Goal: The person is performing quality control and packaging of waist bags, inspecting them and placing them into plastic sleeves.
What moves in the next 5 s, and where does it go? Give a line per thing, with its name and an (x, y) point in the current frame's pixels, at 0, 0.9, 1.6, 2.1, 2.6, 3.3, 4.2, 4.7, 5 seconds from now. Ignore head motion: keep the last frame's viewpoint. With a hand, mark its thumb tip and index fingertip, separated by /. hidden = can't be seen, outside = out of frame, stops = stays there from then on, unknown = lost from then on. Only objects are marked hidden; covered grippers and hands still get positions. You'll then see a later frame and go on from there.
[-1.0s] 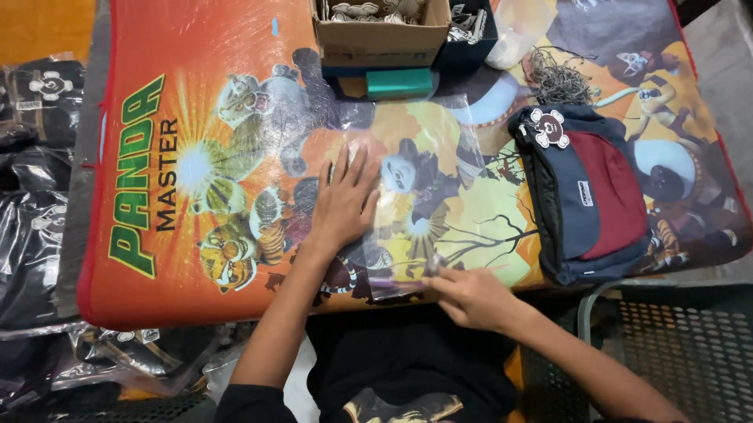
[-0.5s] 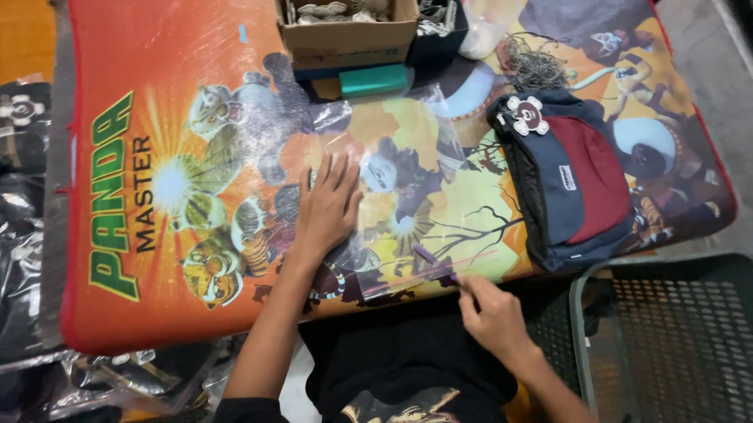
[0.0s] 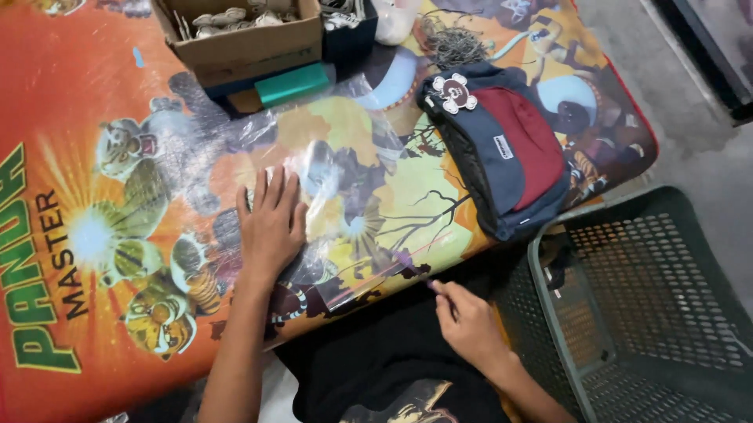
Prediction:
purple pen-like tool: (418, 271) (397, 201) (376, 127) (339, 206) (357, 237) (370, 268) (312, 207) (312, 187) (311, 126)
left hand: (304, 206)/(295, 173) (306, 203)/(298, 173) (303, 203)/(295, 173) (304, 201)/(294, 175) (293, 199)/(292, 176) (294, 199)/(292, 175) (289, 216)/(278, 172) (310, 235)/(300, 211) (309, 232)/(309, 192)
right hand: (441, 299)/(434, 287) (423, 230)/(414, 217) (393, 155)/(387, 148) (369, 232)/(354, 217) (392, 253)/(376, 239) (404, 284)/(394, 272) (353, 211)/(329, 202) (355, 195)/(338, 183) (346, 151)/(333, 135)

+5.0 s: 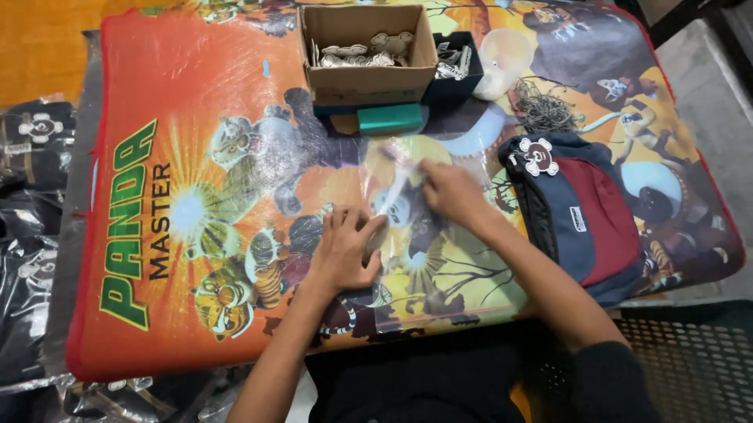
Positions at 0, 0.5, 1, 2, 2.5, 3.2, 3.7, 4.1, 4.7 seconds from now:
purple pen-like tool: (402, 161) (430, 207) (481, 230) (536, 196) (501, 116) stops
clear plastic sleeve: (426, 226) (426, 226) (426, 226) (426, 226) (426, 226) (448, 231) (452, 232) (456, 225) (469, 230)
left hand: (375, 256)/(385, 220) (381, 259)/(388, 217) (381, 260)/(386, 217) (378, 260)/(383, 218) (378, 257)/(384, 219) (427, 307)/(420, 304) (444, 304)/(433, 297) (389, 305)/(406, 291) (472, 302)/(469, 291)
right hand: (426, 189)/(417, 172) (451, 224)/(443, 214) (504, 261)/(499, 249) (542, 230)/(544, 227) (467, 213)/(468, 185) (455, 288)/(455, 251) (468, 287)/(461, 273) (515, 270)/(506, 259) (601, 264)/(636, 271)

